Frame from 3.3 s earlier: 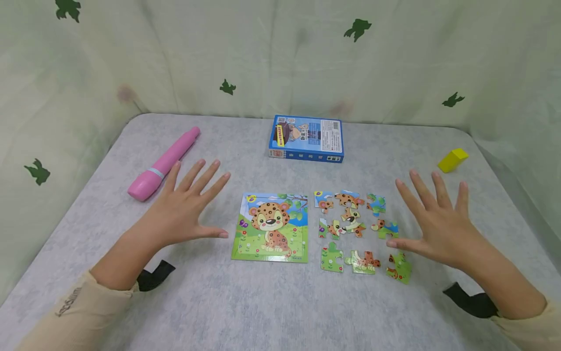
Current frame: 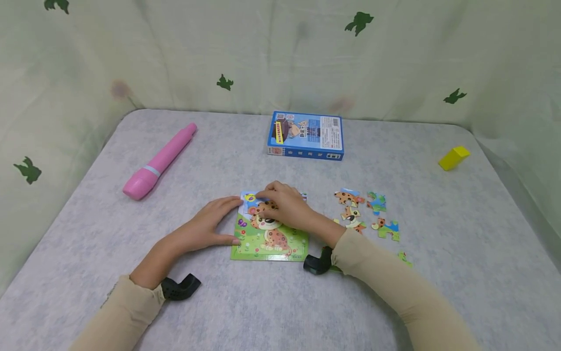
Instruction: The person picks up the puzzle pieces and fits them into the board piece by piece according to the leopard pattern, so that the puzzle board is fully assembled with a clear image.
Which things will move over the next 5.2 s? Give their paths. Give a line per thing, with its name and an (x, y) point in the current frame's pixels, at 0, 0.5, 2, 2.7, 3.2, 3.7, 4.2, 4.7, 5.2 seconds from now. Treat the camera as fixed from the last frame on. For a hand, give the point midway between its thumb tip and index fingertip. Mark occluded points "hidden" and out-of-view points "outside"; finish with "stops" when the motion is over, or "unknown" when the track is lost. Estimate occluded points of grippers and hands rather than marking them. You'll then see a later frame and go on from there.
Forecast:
leopard forehead puzzle piece: (349, 197) (349, 197) (349, 197) (341, 182) (285, 189) (272, 201) stops
right hand: (248, 205) (248, 201) (346, 197) (338, 187) (283, 193) (271, 204) (268, 206) (269, 204) (331, 179)

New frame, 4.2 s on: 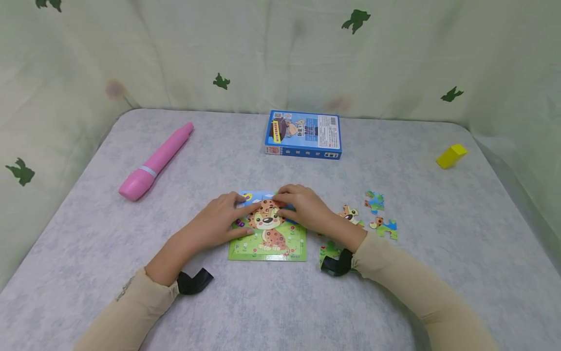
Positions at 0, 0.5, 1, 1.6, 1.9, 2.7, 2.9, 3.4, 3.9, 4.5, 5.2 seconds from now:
blue corner puzzle piece with leaves: (374, 201) (374, 201) (374, 201) (374, 201) (374, 201) (369, 188) (350, 185) (295, 200) stops
right hand: (266, 206) (267, 204) (329, 178) (369, 189) (369, 196) (364, 190) (346, 188) (290, 199) (284, 206) (285, 204) (323, 212)

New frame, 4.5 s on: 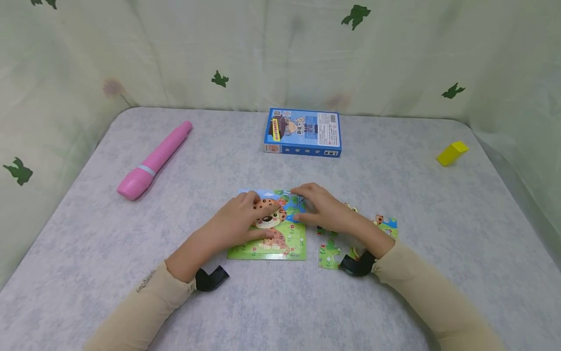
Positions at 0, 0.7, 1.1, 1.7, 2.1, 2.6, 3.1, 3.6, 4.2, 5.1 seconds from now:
butterfly and leopard cheek puzzle piece: (328, 225) (328, 225) (328, 225) (328, 224) (318, 216) (263, 216) (250, 220) stops
left hand: (268, 220) (234, 216) (231, 224) unknown
right hand: (284, 203) (323, 211) (323, 222) (323, 225) (313, 219) (260, 219) (244, 220) (242, 222) (281, 208) (344, 216)

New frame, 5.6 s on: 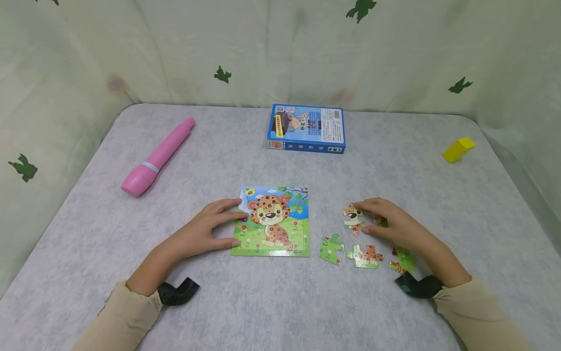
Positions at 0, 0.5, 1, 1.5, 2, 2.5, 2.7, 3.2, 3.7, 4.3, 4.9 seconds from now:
leopard nose puzzle piece: (354, 217) (344, 216) (293, 217) (273, 219) stops
blue-green puzzle piece with leopard eye: (390, 222) (390, 222) (390, 222) (390, 222) (390, 222) (390, 222) (390, 222) (390, 222) (390, 222) (389, 221) (373, 213)
right hand: (349, 217) (340, 216) (291, 216) (268, 218) (265, 219) (277, 211) (302, 205) (371, 206) (379, 216) (376, 223) (360, 215)

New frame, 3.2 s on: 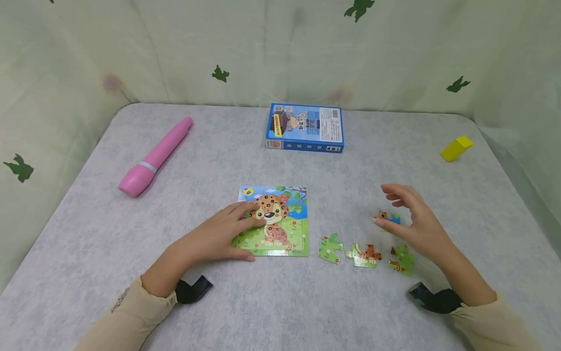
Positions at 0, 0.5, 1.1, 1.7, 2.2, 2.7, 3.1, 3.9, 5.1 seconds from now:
blue-green puzzle piece with leopard eye: (387, 219) (387, 219) (388, 221) (372, 213) (309, 212) (290, 217) (291, 216) stops
right hand: (370, 205) (377, 215) (374, 222) (359, 214) (296, 212) (276, 218) (276, 218) (315, 222) (323, 245)

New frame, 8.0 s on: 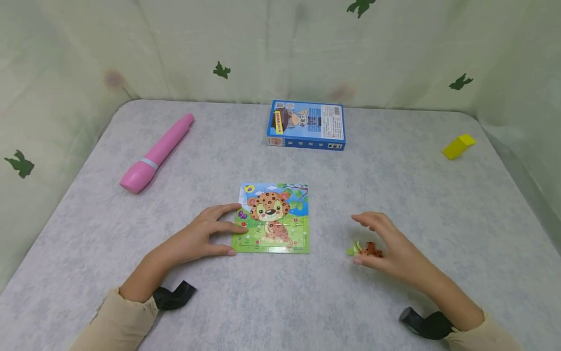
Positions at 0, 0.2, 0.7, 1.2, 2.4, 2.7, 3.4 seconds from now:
leopard body and grass puzzle piece: (366, 251) (366, 251) (365, 253) (359, 247) (275, 235) stops
right hand: (344, 239) (350, 245) (358, 250) (351, 247) (264, 236) (262, 237) (298, 235)

